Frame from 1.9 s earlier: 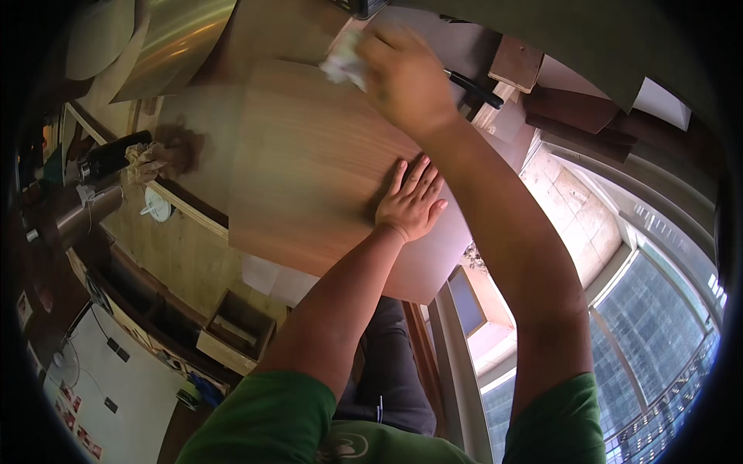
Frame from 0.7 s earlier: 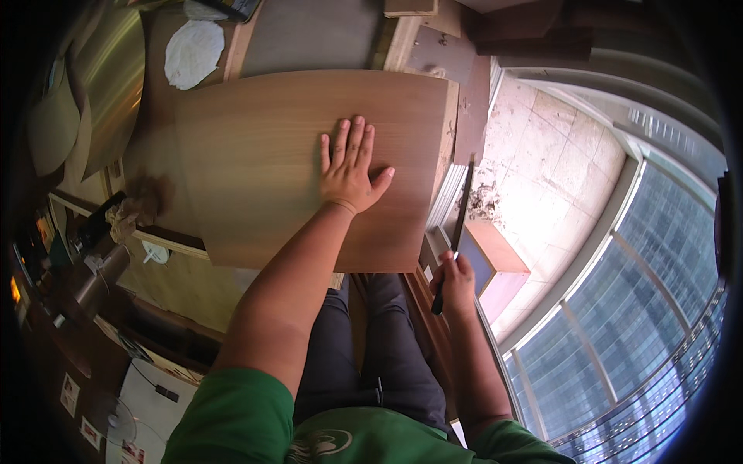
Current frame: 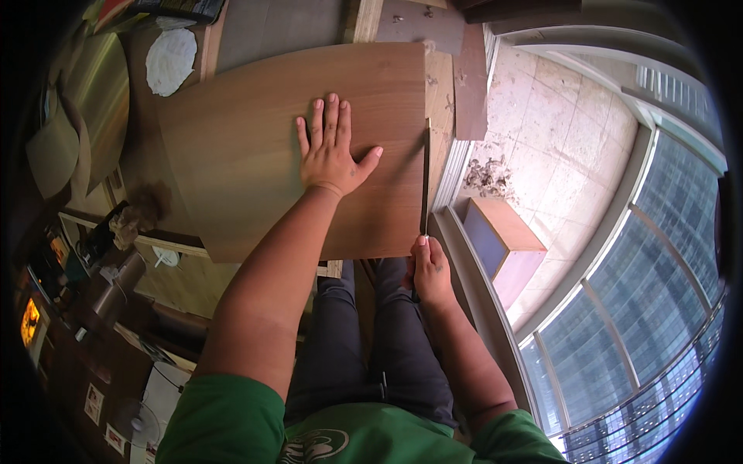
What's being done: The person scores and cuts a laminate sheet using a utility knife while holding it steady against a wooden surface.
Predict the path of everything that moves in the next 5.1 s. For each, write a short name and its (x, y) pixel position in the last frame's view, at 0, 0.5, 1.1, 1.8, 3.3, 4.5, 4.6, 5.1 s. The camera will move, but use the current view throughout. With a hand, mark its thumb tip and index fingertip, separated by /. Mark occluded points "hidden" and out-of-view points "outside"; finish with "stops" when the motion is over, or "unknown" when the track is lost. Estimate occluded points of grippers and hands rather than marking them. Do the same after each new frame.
black-handled knife with long blade: (424, 218) (427, 219) (424, 213) (425, 237) (418, 256) (413, 257) (417, 257) (413, 267)
right hand: (423, 234)/(414, 256) (425, 233)/(420, 251) (421, 215)/(416, 232) (420, 245)/(414, 260) (414, 266)/(418, 277) (410, 266)/(415, 274) (413, 274)/(418, 283) (410, 285)/(415, 293)

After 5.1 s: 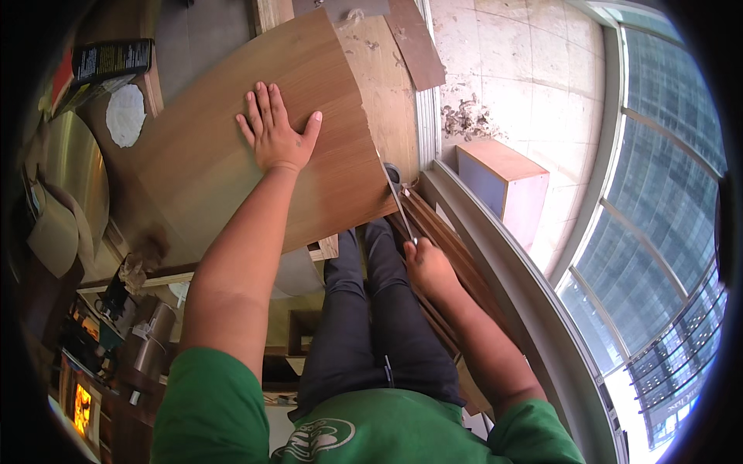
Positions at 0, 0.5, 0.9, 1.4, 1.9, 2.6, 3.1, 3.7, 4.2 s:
black-handled knife with long blade: (406, 225) (425, 218) (401, 208) (399, 217) (413, 196) (432, 163) (403, 141) (384, 115) (383, 114)
right hand: (408, 243)/(418, 252) (421, 236)/(427, 247) (404, 227)/(408, 237) (402, 235)/(406, 253) (412, 216)/(411, 202) (455, 202)/(435, 159) (378, 126)/(385, 131) (359, 94)/(375, 115) (362, 102)/(374, 115)

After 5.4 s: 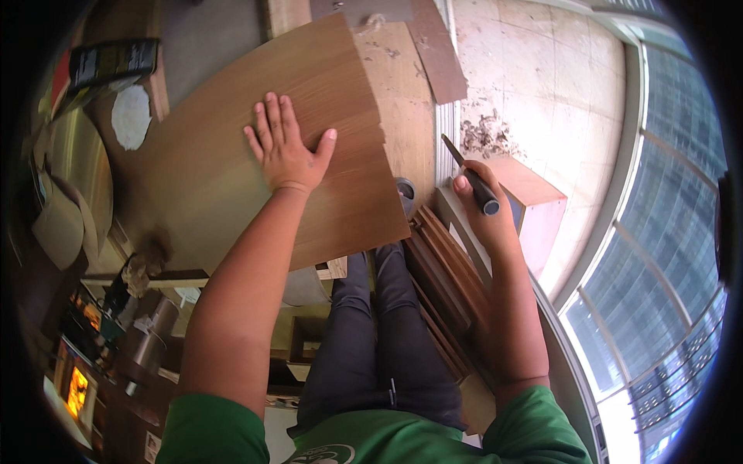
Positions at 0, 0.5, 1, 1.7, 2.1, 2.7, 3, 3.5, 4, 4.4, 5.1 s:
black-handled knife with long blade: (468, 173) (422, 182) (405, 140) (409, 138) (441, 108) (417, 196) (407, 209) (412, 207) (413, 206) (413, 215) (415, 226)
right hand: (452, 182)/(462, 170) (413, 214)/(406, 209) (380, 172)/(386, 163) (384, 160)/(389, 163) (420, 124)/(418, 124) (415, 222)/(414, 203) (404, 215)/(395, 210) (410, 204)/(408, 224) (404, 200)/(408, 219) (406, 208)/(410, 235) (413, 233)/(416, 257)

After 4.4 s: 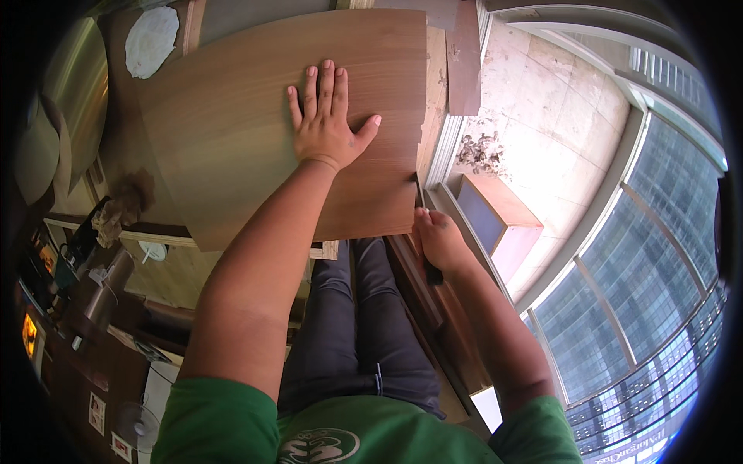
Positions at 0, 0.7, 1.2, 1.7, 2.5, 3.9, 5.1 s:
black-handled knife with long blade: (424, 213) (422, 224) (419, 231) (419, 236) (419, 231) (436, 125) (437, 120)
right hand: (419, 206)/(416, 231) (420, 230)/(417, 252) (413, 226)/(410, 246) (415, 238)/(412, 258) (413, 225)/(410, 244) (429, 141)/(431, 165) (427, 132)/(433, 148)

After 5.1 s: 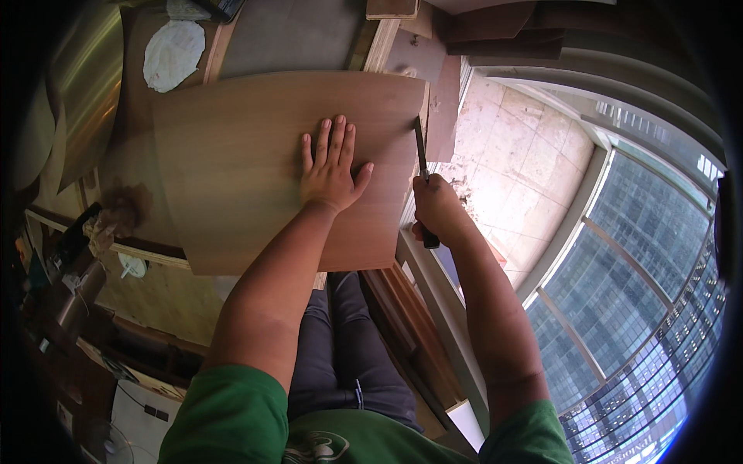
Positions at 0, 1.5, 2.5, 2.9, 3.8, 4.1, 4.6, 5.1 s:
black-handled knife with long blade: (424, 174) (417, 197) (415, 191) (409, 201) (407, 218) (407, 211) (404, 216) (402, 227)
right hand: (415, 185)/(418, 197) (411, 200)/(415, 215) (409, 187)/(409, 206) (401, 198)/(405, 210) (400, 213)/(402, 228) (403, 214)/(404, 227) (398, 216)/(401, 229) (394, 236)/(399, 245)

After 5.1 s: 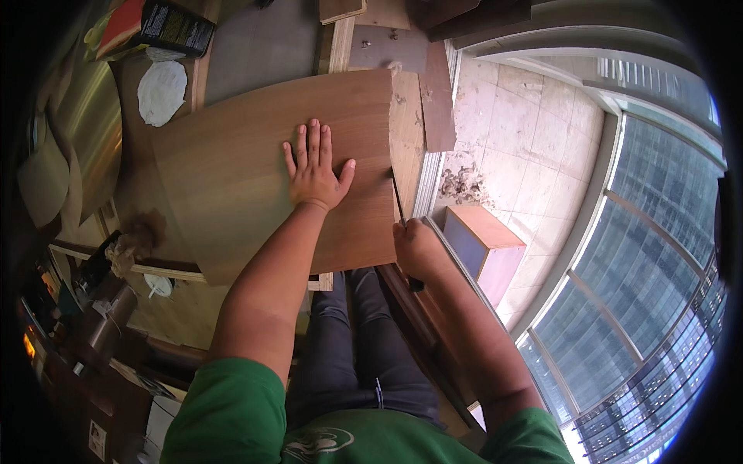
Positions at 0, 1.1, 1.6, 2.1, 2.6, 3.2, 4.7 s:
black-handled knife with long blade: (403, 220) (433, 220) (452, 169) (436, 122) (411, 102) (409, 93) (434, 102)
left hand: (350, 162)/(326, 125) (356, 162)/(331, 125) (351, 162)/(327, 125) (368, 144)/(350, 105) stops
right hand: (395, 230)/(403, 239) (437, 237)/(430, 228) (440, 167)/(438, 159) (430, 90)/(422, 114) (392, 71)/(402, 90) (392, 73)/(403, 81) (419, 89)/(422, 93)

